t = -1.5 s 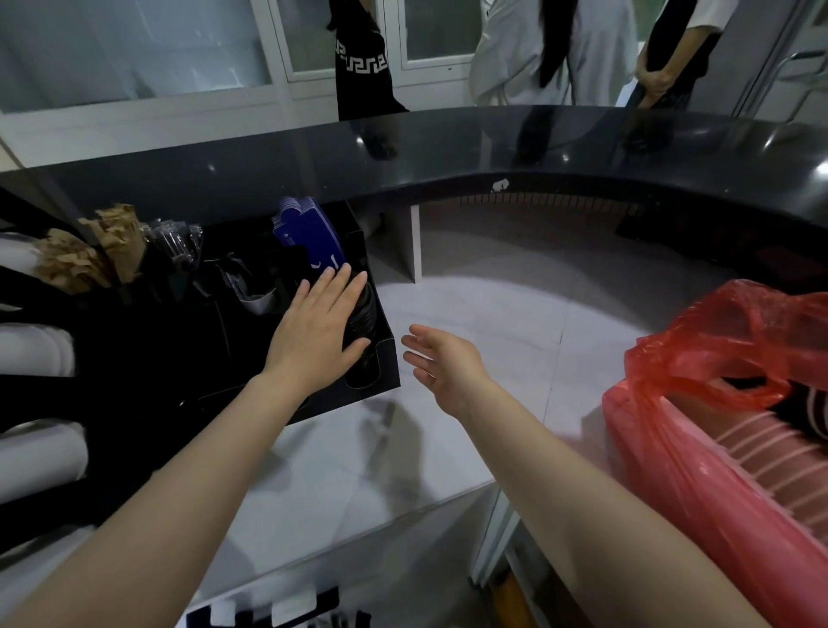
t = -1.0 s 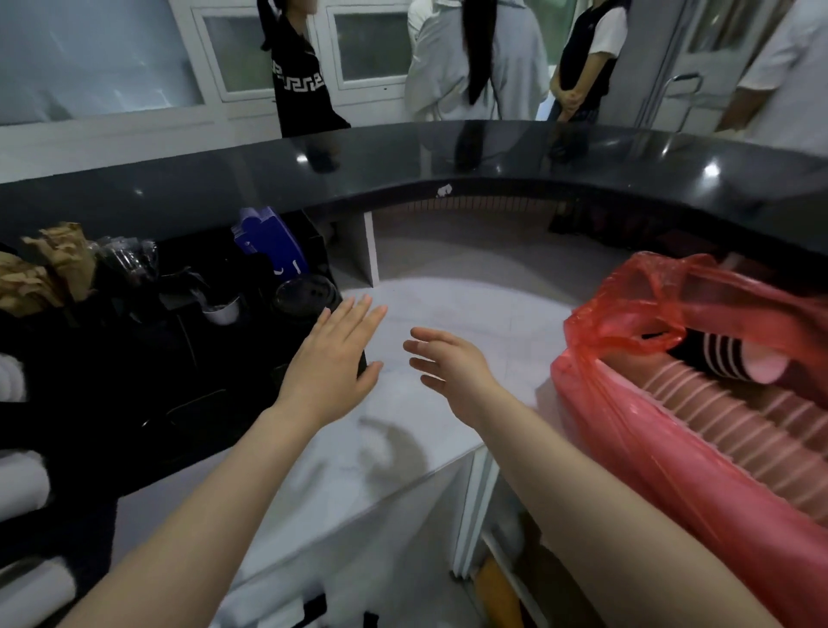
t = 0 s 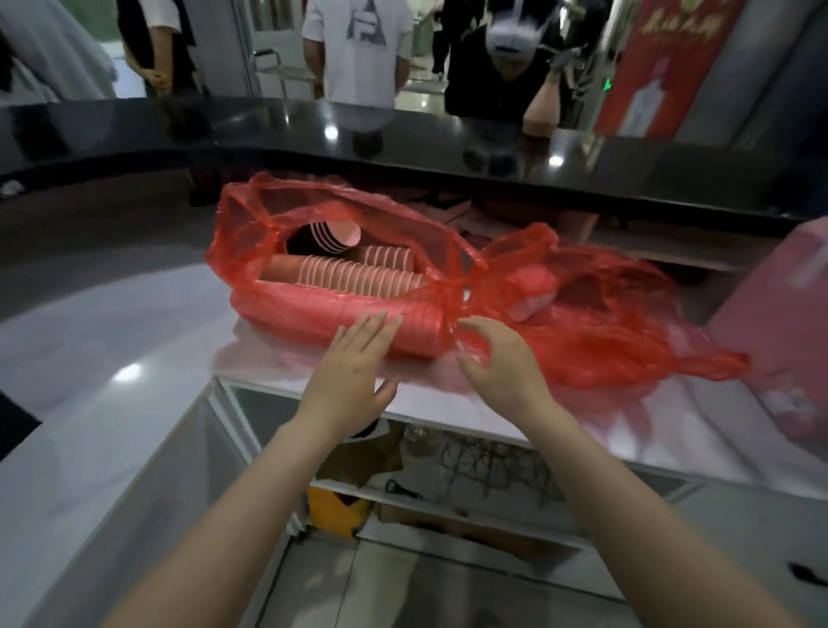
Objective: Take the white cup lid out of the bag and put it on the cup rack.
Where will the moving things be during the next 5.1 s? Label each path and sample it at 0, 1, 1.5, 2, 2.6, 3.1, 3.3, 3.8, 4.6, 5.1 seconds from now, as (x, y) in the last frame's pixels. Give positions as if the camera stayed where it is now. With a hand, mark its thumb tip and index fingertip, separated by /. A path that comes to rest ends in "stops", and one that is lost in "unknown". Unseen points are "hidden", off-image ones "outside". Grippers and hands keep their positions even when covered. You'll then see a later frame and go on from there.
smaller red plastic bag: (589, 317) (570, 309) (563, 308) (567, 316) (581, 315) (620, 307) (661, 290) (661, 290) (661, 290) hidden
stack of white cup lids: (528, 291) (528, 291) (522, 277) (520, 282) (535, 285) (569, 271) (579, 254) (571, 241) (256, 385) outside
left hand: (398, 371)/(397, 309) (552, 292)/(534, 268) (530, 295)/(500, 255) (526, 306)/(490, 270) (525, 313)/(506, 277) (554, 310)/(536, 262) (588, 276)/(548, 239) (579, 263)/(553, 218) (292, 409)/(194, 348) outside
right hand: (462, 356)/(458, 322) (569, 279)/(551, 257) (550, 272)/(530, 248) (528, 289)/(532, 267) (538, 296)/(550, 264) (575, 275)/(586, 254) (583, 260)/(599, 236) (579, 257)/(582, 209) (272, 413)/(243, 328) outside

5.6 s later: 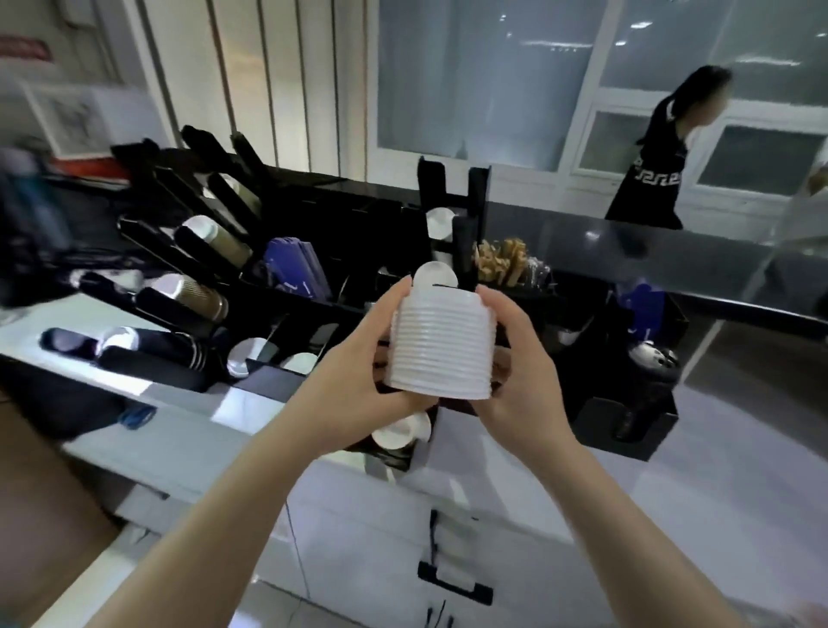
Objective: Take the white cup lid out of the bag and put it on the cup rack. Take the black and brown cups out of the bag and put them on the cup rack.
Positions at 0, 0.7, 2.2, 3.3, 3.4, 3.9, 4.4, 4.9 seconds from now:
stack of white cup lids: (441, 342) (188, 317) (304, 338) (278, 333) (277, 336) (277, 336) hidden hidden
left hand: (444, 391)/(415, 271) (177, 349)/(164, 274) (290, 368)/(278, 318) (254, 369)/(267, 320) (250, 369)/(267, 321) (317, 356)/(342, 298) outside outside
right hand: (436, 373)/(479, 289) (192, 335)/(194, 283) (275, 353)/(307, 320) (270, 343)/(278, 318) (264, 348)/(274, 320) (342, 368)/(361, 324) unknown

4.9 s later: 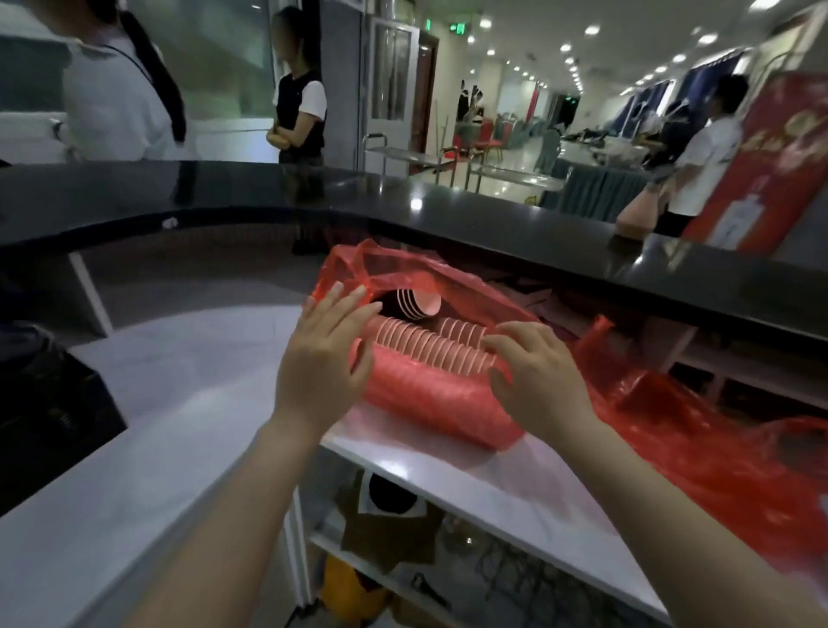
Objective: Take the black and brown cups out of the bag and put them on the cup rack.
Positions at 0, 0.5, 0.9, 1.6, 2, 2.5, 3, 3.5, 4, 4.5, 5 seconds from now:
large red plastic bag: (433, 350) (427, 361) (428, 364) (415, 370) (415, 374) (420, 364) (427, 366) (440, 353) stops
stack of black paper cups: (408, 303) (408, 303) (408, 303) (408, 303) (397, 299) (406, 288) (425, 290) (438, 282) (417, 270) (416, 272) (409, 269)
left hand: (364, 341)/(373, 304) (388, 316)/(390, 286) (387, 320)/(391, 262) (388, 283)/(393, 288) (384, 285)/(384, 289) (382, 281)/(379, 274) (385, 280)/(382, 263) (437, 307)/(434, 260) (422, 294)/(407, 251) (422, 296)/(407, 254) (416, 292)/(400, 256)
right hand: (500, 378)/(488, 349) (461, 326)/(450, 298) (431, 322)/(434, 264) (433, 298)/(432, 299) (401, 316)/(410, 307) (427, 312)/(429, 304) (431, 318)/(435, 310) (446, 284)/(455, 256) (469, 331)/(480, 325) (458, 331)/(470, 325) (469, 336)/(462, 310)

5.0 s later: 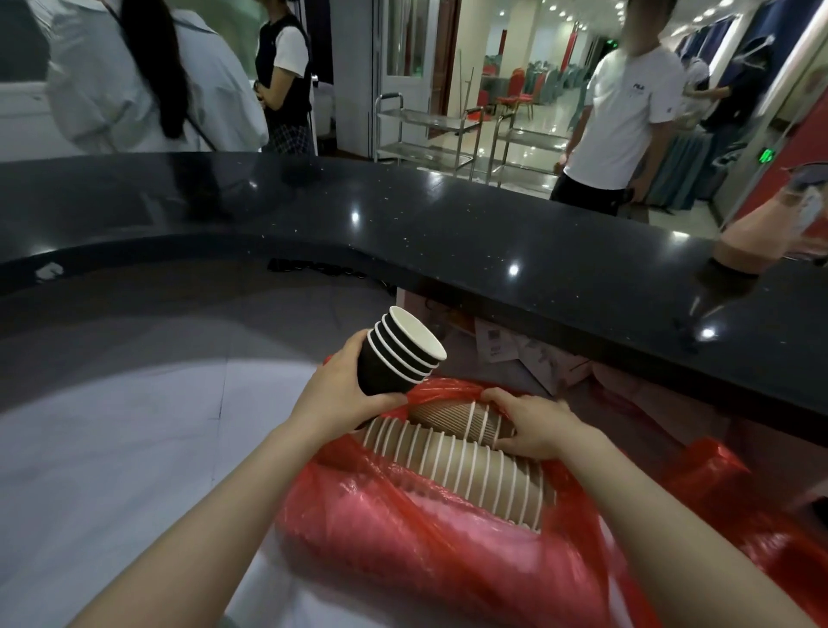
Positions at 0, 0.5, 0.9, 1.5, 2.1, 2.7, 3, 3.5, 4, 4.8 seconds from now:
stack of black paper cups: (399, 354) (396, 361) (389, 364) (389, 373) (366, 371) (226, 478) outside hidden hidden hidden
short stack of brown ribbed cups: (468, 421) (469, 435) (467, 439) (513, 378) (527, 327) (403, 392) outside hidden hidden hidden
left hand: (407, 400)/(385, 333) (405, 404)/(382, 337) (394, 408)/(371, 344) (401, 401)/(378, 340) (365, 377)/(361, 353) (206, 545)/(190, 450) unknown
right hand: (490, 440)/(481, 391) (473, 460)/(492, 431) (480, 474)/(491, 446) (512, 411)/(501, 391) (519, 359)/(506, 359) (365, 516)/(389, 399) outside unknown

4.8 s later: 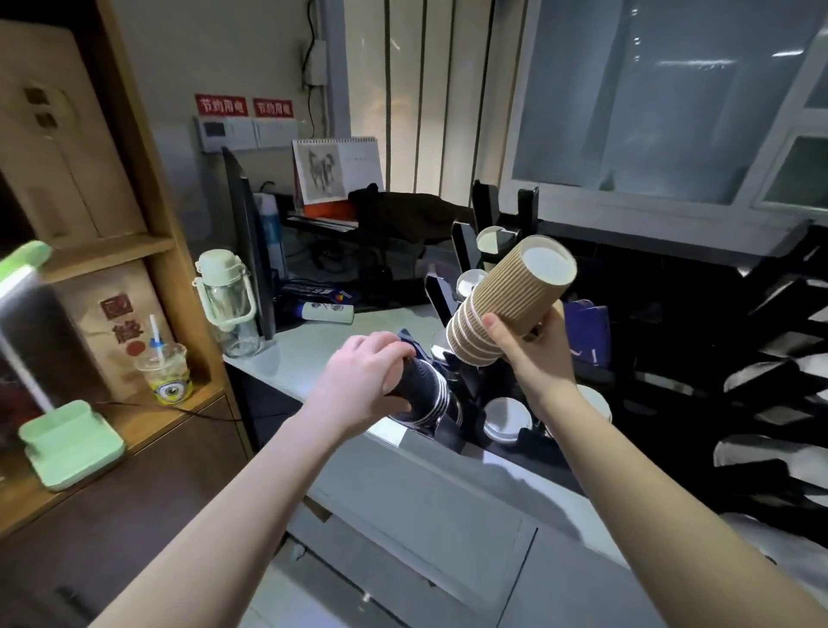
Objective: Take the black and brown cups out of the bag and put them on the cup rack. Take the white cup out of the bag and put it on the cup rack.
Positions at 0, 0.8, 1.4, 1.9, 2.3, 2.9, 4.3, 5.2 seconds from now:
stack of black paper cups: (414, 390) (437, 401) (430, 391) (410, 392) (410, 392) (410, 392) hidden hidden
short stack of brown ribbed cups: (510, 300) (462, 300) (443, 300) (425, 298) (432, 318) (423, 319) hidden hidden
left hand: (409, 401)/(413, 346) (431, 399)/(432, 362) (439, 406)/(433, 376) (397, 339)/(406, 310) (412, 339)/(434, 317) (422, 329)/(440, 285) unknown
right hand: (482, 318)/(512, 293) (446, 330)/(470, 283) (426, 323)/(455, 276) (413, 319)/(439, 271) (420, 337)/(443, 295) (453, 322)/(473, 299) unknown

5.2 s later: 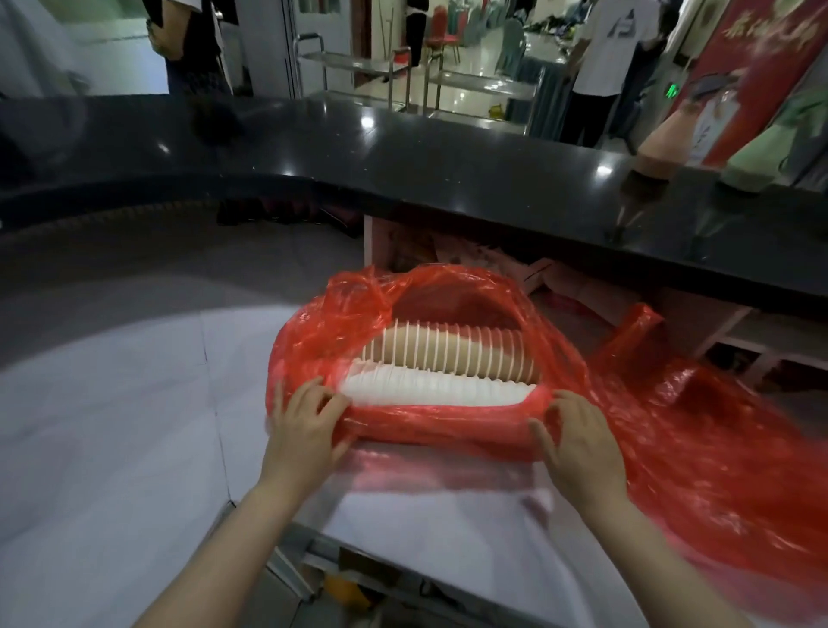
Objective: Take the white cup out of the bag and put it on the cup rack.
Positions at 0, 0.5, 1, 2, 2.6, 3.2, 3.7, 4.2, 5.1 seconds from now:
large red plastic bag: (427, 365) (430, 369) (423, 361) (506, 370) (506, 370) (506, 370) (506, 370) (506, 370) hidden
tall stack of white paper cups: (433, 390) (417, 390) (411, 399) (383, 296) (294, 314) (197, 342) outside hidden hidden
left hand: (348, 439)/(344, 415) (344, 397)/(336, 361) (333, 430)/(285, 347) (350, 331)/(336, 306) (287, 308)/(300, 295) (185, 344)/(201, 327) unknown
right hand: (526, 417)/(552, 419) (429, 391)/(435, 362) (437, 423)/(418, 368) (408, 342)/(413, 260) (383, 305)/(370, 257) (383, 348)/(368, 289) (159, 458)/(79, 314) unknown

